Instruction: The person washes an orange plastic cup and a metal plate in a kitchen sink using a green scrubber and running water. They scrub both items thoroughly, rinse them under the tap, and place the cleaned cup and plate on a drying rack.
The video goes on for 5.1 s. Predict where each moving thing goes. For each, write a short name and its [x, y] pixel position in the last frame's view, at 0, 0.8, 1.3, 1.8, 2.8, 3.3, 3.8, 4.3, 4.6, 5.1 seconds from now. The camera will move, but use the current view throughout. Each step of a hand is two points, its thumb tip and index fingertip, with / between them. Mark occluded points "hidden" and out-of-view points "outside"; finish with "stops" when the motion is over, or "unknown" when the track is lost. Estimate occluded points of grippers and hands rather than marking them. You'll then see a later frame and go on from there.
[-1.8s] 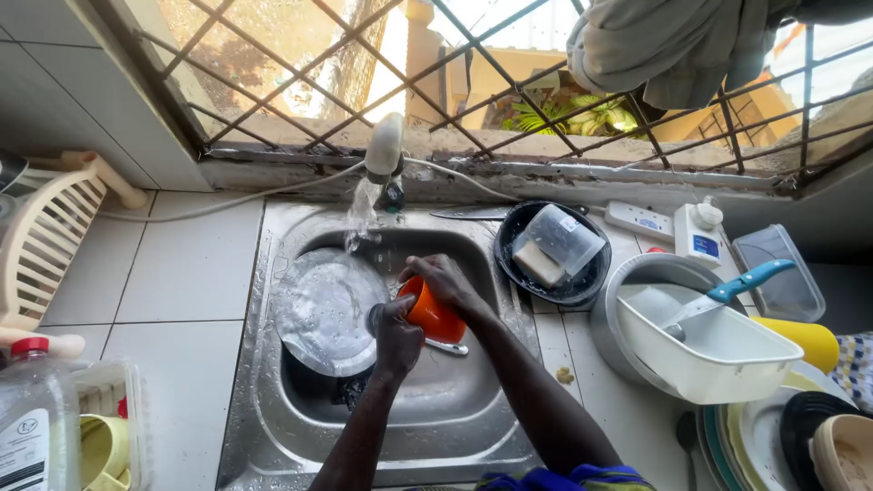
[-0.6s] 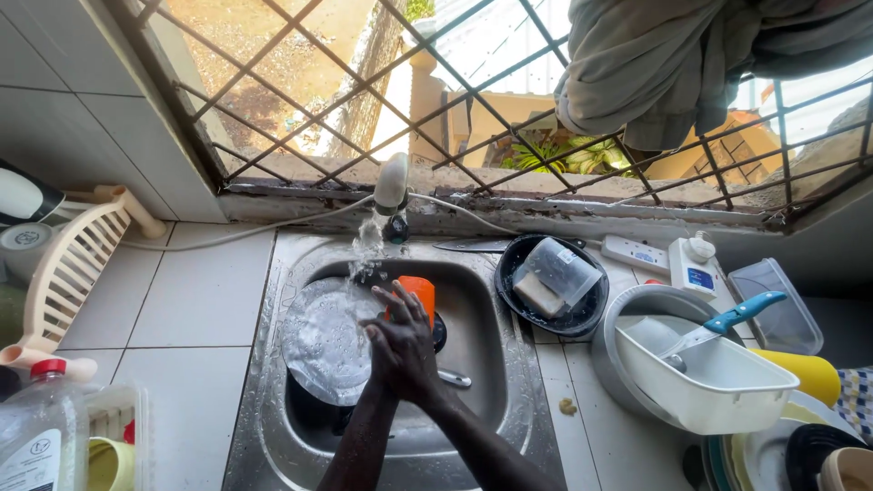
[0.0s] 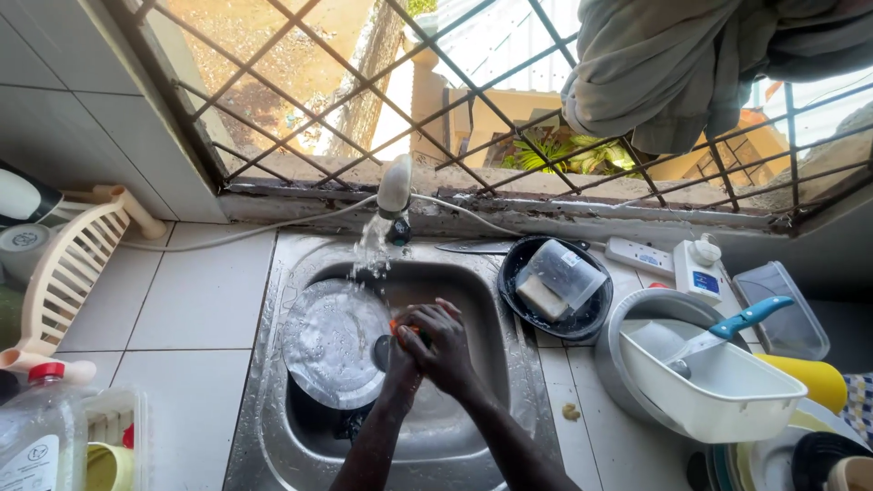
orange plastic cup: [405, 329] [422, 348] [439, 343] [397, 325] [435, 338] [392, 282] [359, 316] [385, 290] [369, 293] [360, 289]
green scrubber: hidden [436, 310] [420, 327] [493, 310] [527, 273] [551, 305] stops
left hand: [440, 338]/[434, 323] [436, 375]/[442, 376] [436, 365]/[438, 349] [389, 351]/[390, 331] [414, 366]/[420, 336] [394, 268]/[391, 266] [350, 298]/[349, 294] [359, 295]/[358, 291] [370, 292]/[366, 285] [349, 284]/[350, 283]
right hand: [403, 329]/[398, 331] [416, 305]/[415, 312] [400, 321]/[400, 318] [472, 283]/[474, 302] [504, 263]/[497, 263] [454, 276]/[454, 273] [356, 233]/[339, 232] [360, 262]/[346, 274] [354, 274]/[355, 280] [371, 292]/[381, 269]

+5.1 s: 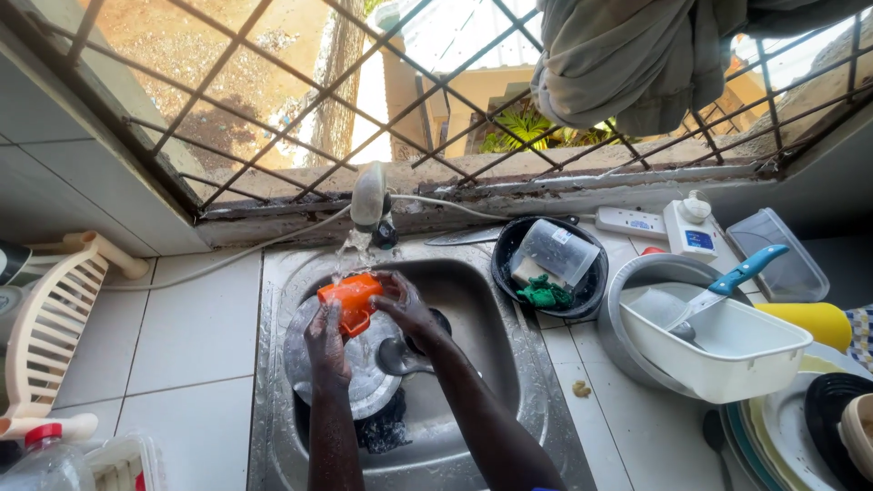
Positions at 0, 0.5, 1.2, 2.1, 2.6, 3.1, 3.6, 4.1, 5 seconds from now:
orange plastic cup: [352, 300] [351, 306] [369, 298] [351, 295] [347, 311] [340, 313] [356, 316] [368, 297] [350, 299]
left hand: [340, 297]/[340, 295] [339, 303]/[335, 303] [352, 304]/[344, 295] [315, 307]/[307, 290] [311, 304]/[326, 298] [307, 307]/[310, 306] [367, 313]/[345, 308] [337, 303]/[349, 303] [331, 324]/[342, 317]
right hand: [363, 301]/[370, 276] [367, 288]/[369, 278] [392, 277]/[386, 286] [375, 290]/[353, 300] [358, 314]/[351, 300] [373, 294]/[363, 289] [388, 302]/[378, 304] [331, 321]/[330, 320] [348, 324]/[344, 309]

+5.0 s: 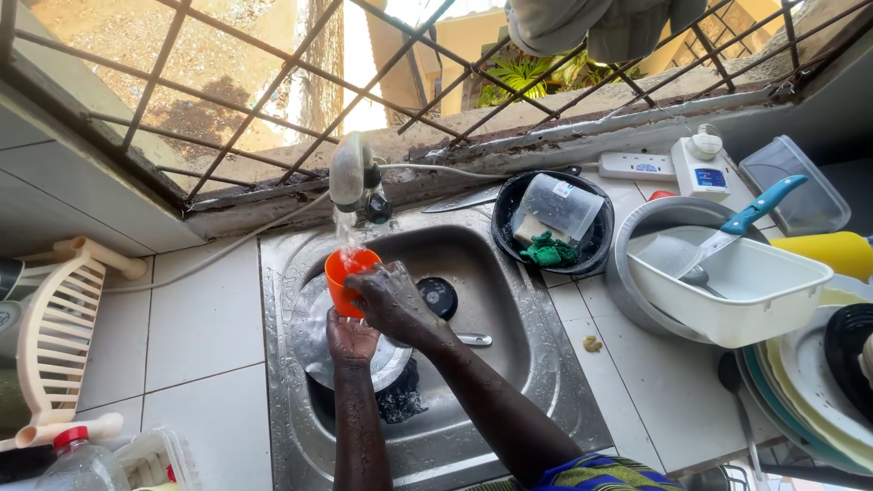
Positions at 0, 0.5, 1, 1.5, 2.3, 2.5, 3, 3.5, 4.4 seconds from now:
orange plastic cup: [352, 280] [353, 268] [347, 281] [370, 301] [357, 294] [358, 284] [357, 312] [351, 292] [359, 301]
left hand: [337, 305]/[348, 296] [332, 294]/[346, 290] [314, 288]/[342, 278] [350, 280]/[347, 274] [319, 294]/[338, 286] [311, 302]/[322, 281] [324, 301]/[348, 303] [308, 307]/[322, 284] [349, 297]/[342, 297]
right hand: [350, 306]/[344, 292] [353, 303]/[346, 289] [342, 305]/[342, 293] [393, 268]/[385, 278] [363, 294]/[360, 256] [384, 280]/[377, 252] [370, 301]/[368, 293] [369, 262]/[361, 274] [391, 269]/[378, 272]

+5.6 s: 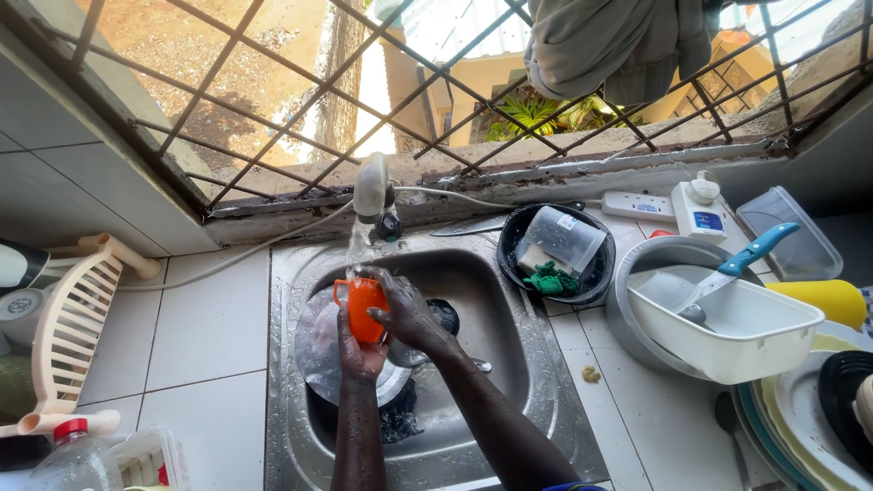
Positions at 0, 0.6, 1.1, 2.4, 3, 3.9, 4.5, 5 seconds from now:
orange plastic cup: [364, 308] [352, 303] [362, 315] [367, 322] [369, 313] [365, 316] [391, 318] [354, 322]
left hand: [338, 305]/[362, 305] [329, 312]/[354, 302] [335, 309]/[336, 300] [347, 317]/[351, 309] [348, 301]/[357, 294] [338, 304]/[346, 305] [389, 312]/[376, 301] [361, 316]/[332, 304]
right hand: [367, 311]/[371, 278] [374, 302]/[365, 292] [407, 282]/[392, 283] [363, 316]/[368, 283] [371, 285]/[367, 287] [354, 308]/[369, 320] [407, 301]/[398, 308] [363, 313]/[369, 297]

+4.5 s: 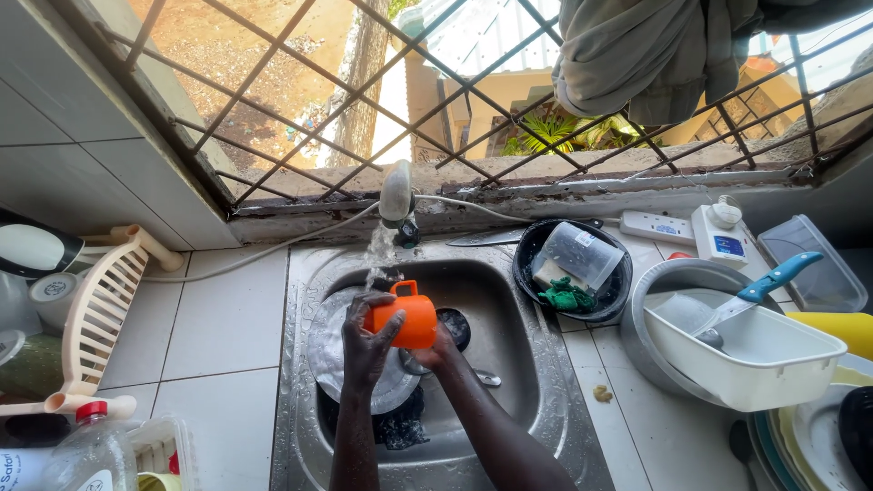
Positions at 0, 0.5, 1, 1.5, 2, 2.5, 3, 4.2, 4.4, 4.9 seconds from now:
orange plastic cup: [404, 319] [368, 321] [375, 336] [404, 377] [407, 395] [195, 367] outside [31, 284] outside hidden
left hand: [403, 312]/[391, 301] [375, 316]/[347, 302] [385, 342]/[364, 308] [412, 377]/[406, 342] [421, 398]/[414, 364] [200, 354]/[172, 331] outside [1, 260]/outside [96, 256]/[88, 240] [394, 311]/[388, 304]
right hand: [419, 304]/[411, 311] [377, 313]/[383, 297] [399, 314]/[395, 305] [428, 309]/[419, 303] [435, 311]/[426, 306] [450, 334]/[440, 331] [462, 347]/[453, 345] [470, 345]/[462, 345] [460, 345]/[453, 344] [485, 340]/[480, 335]

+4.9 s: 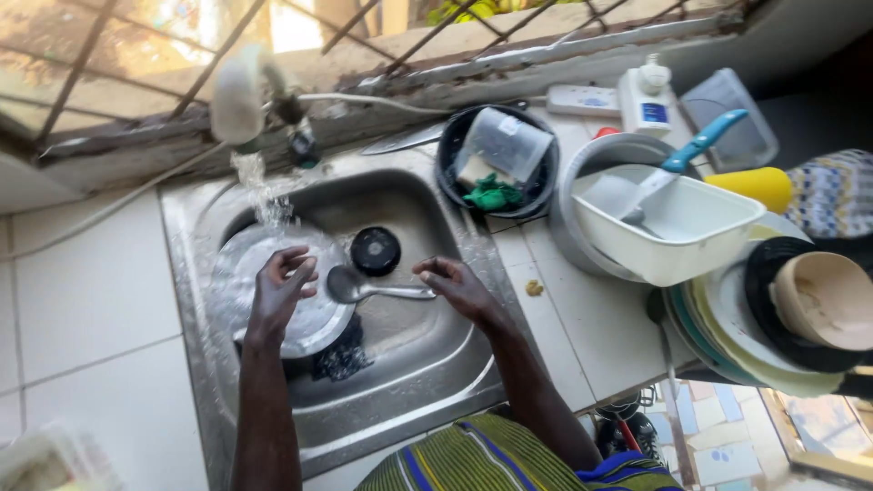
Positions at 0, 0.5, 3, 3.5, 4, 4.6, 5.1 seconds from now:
green scrubber: [491, 194] [471, 194] hidden hidden hidden [344, 262] [361, 247]
cream bar of soap: [475, 172] [475, 172] [319, 287] [357, 301] [338, 291] [317, 281] [344, 268]
left hand: [313, 257]/[305, 248] [318, 273]/[309, 264] [313, 321]/[308, 298] [349, 265]/[364, 276] [340, 264]/[336, 246] [294, 243]/[311, 264] [307, 224]/[290, 216]
right hand: [421, 271]/[417, 265] [448, 202]/[467, 171] [325, 308]/[339, 308] [352, 198]/[350, 236] [322, 237]/[319, 237] [322, 273]/[322, 254] [335, 269]/[337, 229]

